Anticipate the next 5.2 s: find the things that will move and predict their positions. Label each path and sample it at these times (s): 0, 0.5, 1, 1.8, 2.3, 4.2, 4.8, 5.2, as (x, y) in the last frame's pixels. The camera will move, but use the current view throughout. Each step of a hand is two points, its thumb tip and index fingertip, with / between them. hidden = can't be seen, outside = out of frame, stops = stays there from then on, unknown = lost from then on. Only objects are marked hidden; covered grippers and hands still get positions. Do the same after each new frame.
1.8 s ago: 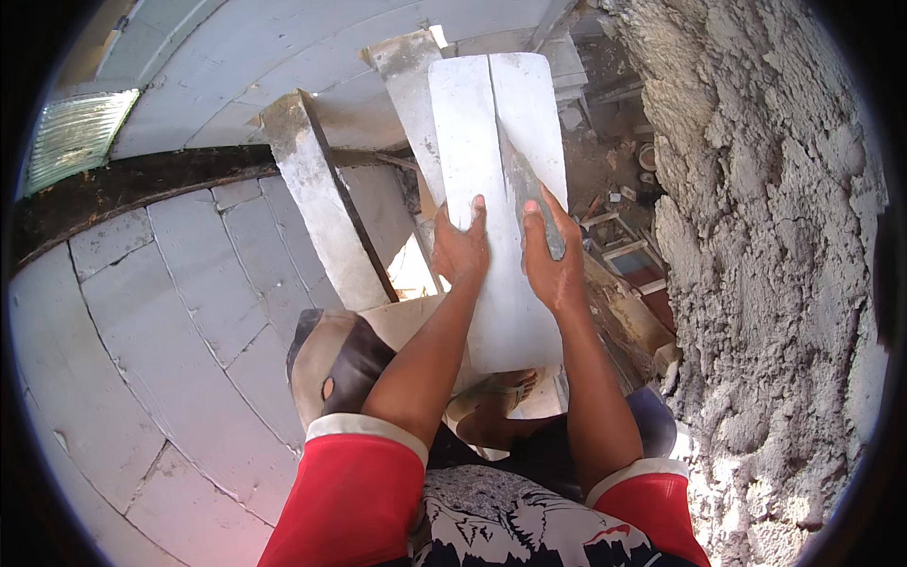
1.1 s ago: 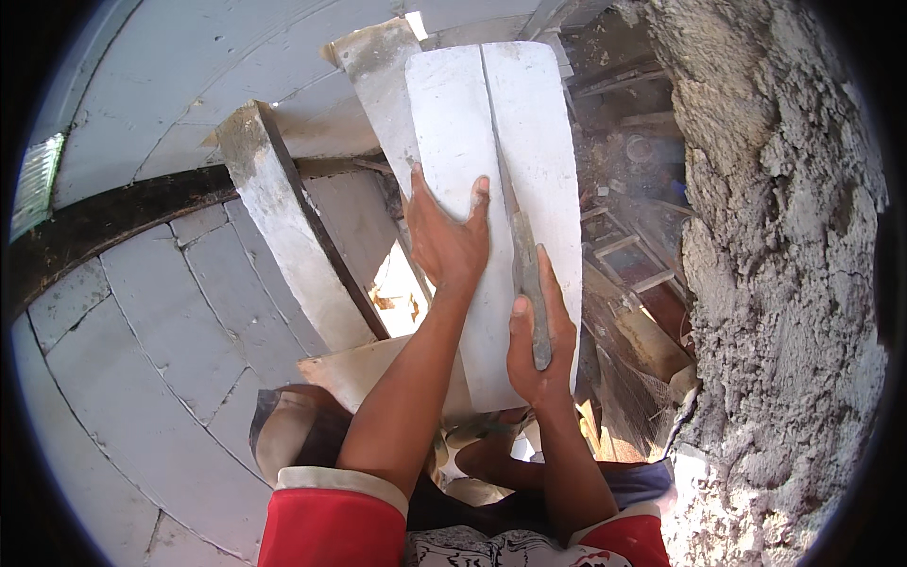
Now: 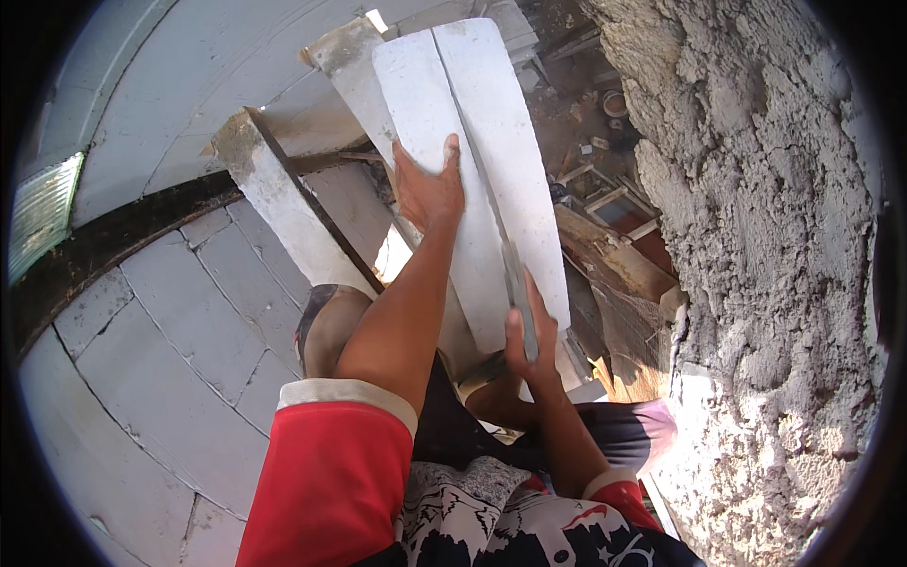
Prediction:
hand saw with grey handle: (506, 241) (516, 267) (517, 282) (515, 277) (522, 303) (523, 294) (508, 254) (512, 254)
right hand: (514, 313)/(528, 270) (521, 339)/(537, 292) (518, 355)/(539, 302) (520, 335)/(535, 291) (519, 364)/(536, 322) (527, 376)/(534, 333) (512, 311)/(524, 276) (521, 324)/(526, 289)

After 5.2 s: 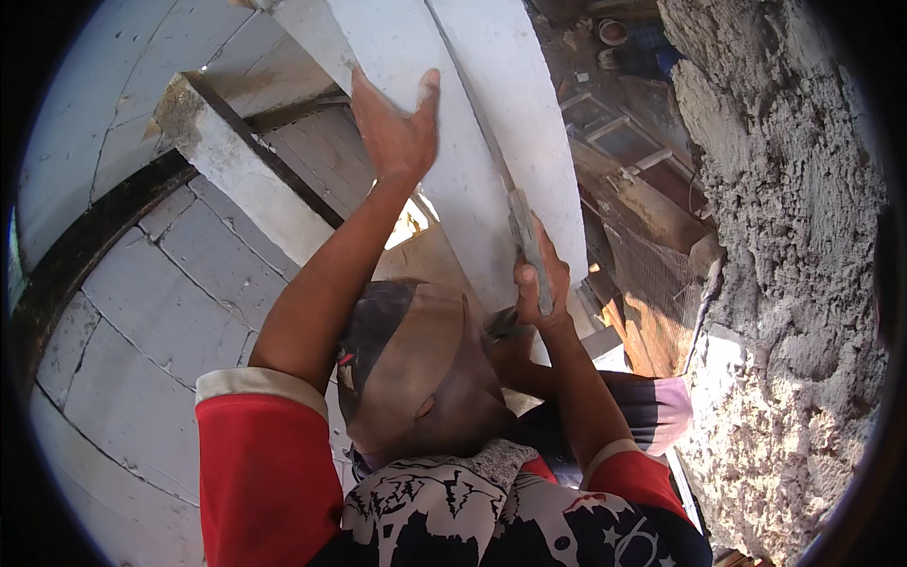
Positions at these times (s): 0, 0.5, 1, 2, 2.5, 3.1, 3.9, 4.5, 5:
hand saw with grey handle: (513, 196) (517, 217) (504, 178) (547, 276) (541, 254) (513, 193) (515, 193) (536, 251) (541, 257)
right hand: (530, 282)/(533, 236) (518, 289)/(531, 242) (511, 252)/(529, 188) (552, 362)/(570, 299) (544, 331)/(562, 273) (522, 254)/(531, 204) (540, 304)/(542, 257) (560, 378)/(562, 323) (557, 358)/(555, 310)

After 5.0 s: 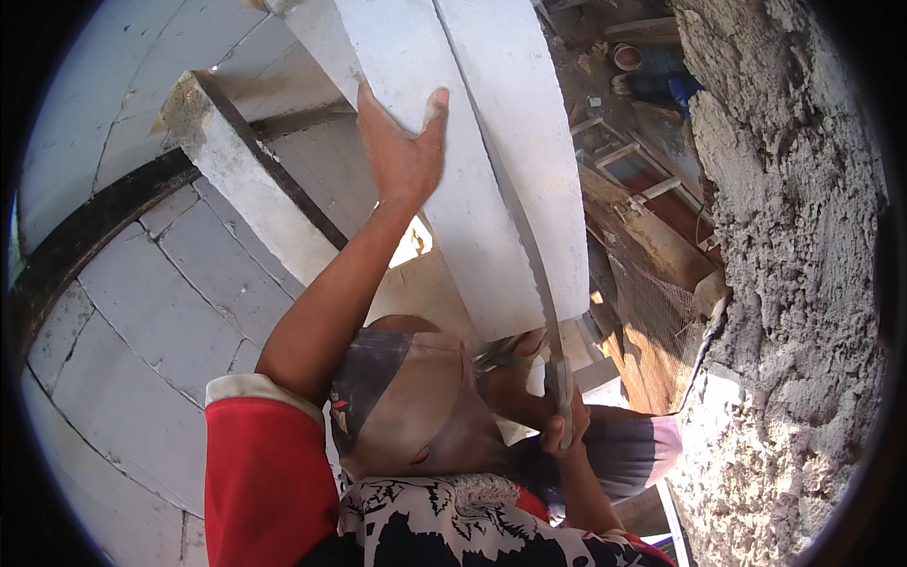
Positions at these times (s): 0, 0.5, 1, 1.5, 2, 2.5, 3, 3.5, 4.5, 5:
white concrete block: (482, 128) (487, 130) (487, 136) (482, 137) (476, 131) (475, 138) (476, 132) (491, 158) stops
hand saw with grey handle: (544, 291) (529, 267) (528, 243) (528, 257) (509, 214) (518, 212) (520, 206) (549, 285) (533, 286) (547, 340)
left hand: (450, 99)/(366, 83) (455, 98)/(369, 82) (456, 103)/(372, 83) (461, 125)/(376, 101) (460, 183)/(437, 165) (449, 184)/(446, 182) (463, 187)/(448, 182) (480, 180)/(429, 192) stops
right hand: (552, 395)/(554, 345) (533, 341)/(544, 296) (533, 338)/(552, 281) (528, 297)/(544, 248) (497, 286)/(520, 232) (507, 271)/(529, 213) (511, 273)/(525, 208) (554, 356)/(568, 301) (542, 363)/(554, 312) (556, 412)/(564, 364)

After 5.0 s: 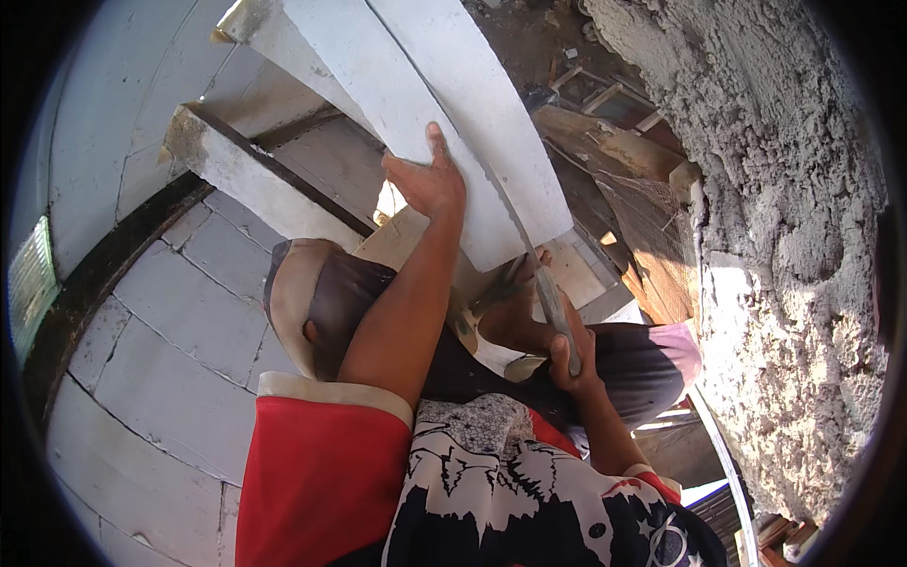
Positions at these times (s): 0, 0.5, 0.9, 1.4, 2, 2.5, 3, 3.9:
white concrete block: (444, 109) (440, 107) (442, 101) (444, 93) (436, 89) (441, 96) stops
hand saw with grey handle: (527, 248) (527, 239) (500, 184) (515, 202) (542, 199) (559, 185) (511, 221) (528, 257)
right hand: (550, 317)/(552, 271) (549, 313)/(549, 268) (519, 251)/(526, 201) (540, 294)/(558, 229) (591, 228)/(566, 207) (609, 226)/(599, 201) (528, 300)/(537, 248) (554, 341)/(561, 289)

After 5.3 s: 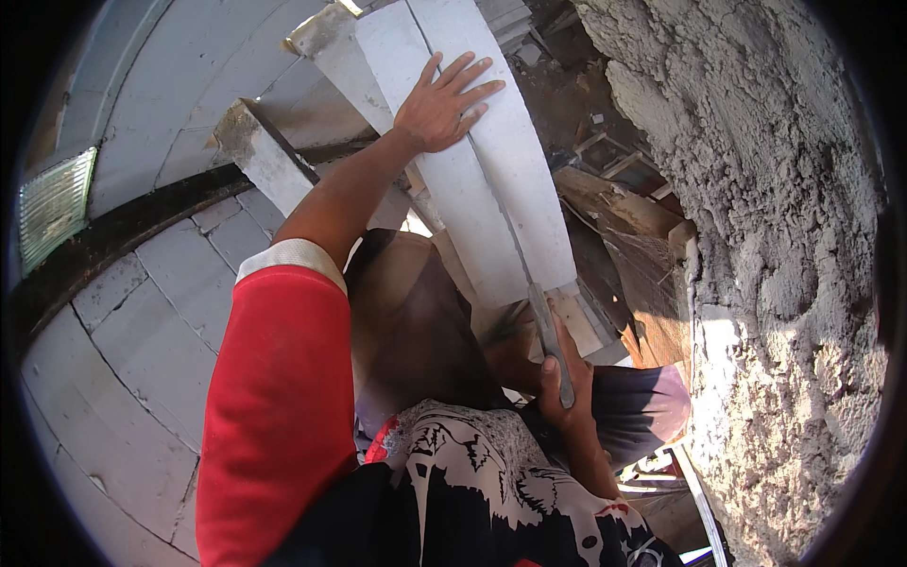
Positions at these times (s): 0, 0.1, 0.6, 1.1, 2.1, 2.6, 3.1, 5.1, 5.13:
hand saw with grey handle: (531, 283) (531, 293) (529, 280) (510, 228) (535, 296) (538, 302) (534, 281) (539, 304) (540, 300)
right hand: (543, 351)/(551, 307) (547, 364)/(553, 322) (539, 348)/(544, 307) (520, 296)/(527, 259) (555, 365)/(556, 326) (555, 376)/(557, 339) (554, 366)/(557, 330) stops

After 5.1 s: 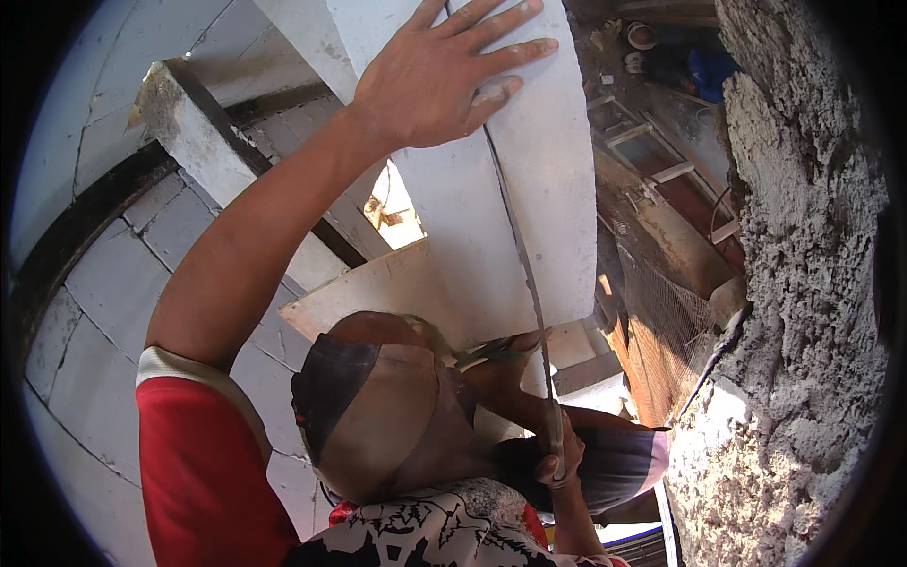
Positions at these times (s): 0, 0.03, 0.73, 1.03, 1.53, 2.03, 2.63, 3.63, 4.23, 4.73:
white concrete block: (485, 128) (483, 132) (480, 134) (482, 121) (480, 115) (446, 143) outside hidden hidden hidden
hand saw with grey handle: (544, 347) (546, 342) (547, 338) (561, 340) (554, 352) (568, 428) outside outside (540, 509) (556, 418)
left hand: (505, 86)/(546, 41) (502, 89)/(543, 43) (504, 80)/(543, 50) (507, 46)/(534, 1) outside outside unknown
right hand: (547, 438)/(552, 386) (547, 431)/(552, 382) (553, 440)/(568, 381) (573, 426)/(588, 373) (557, 424)/(578, 381) (580, 492)/(593, 444) outside/(669, 556) outside (533, 525)/(573, 505) (516, 467)/(578, 409)

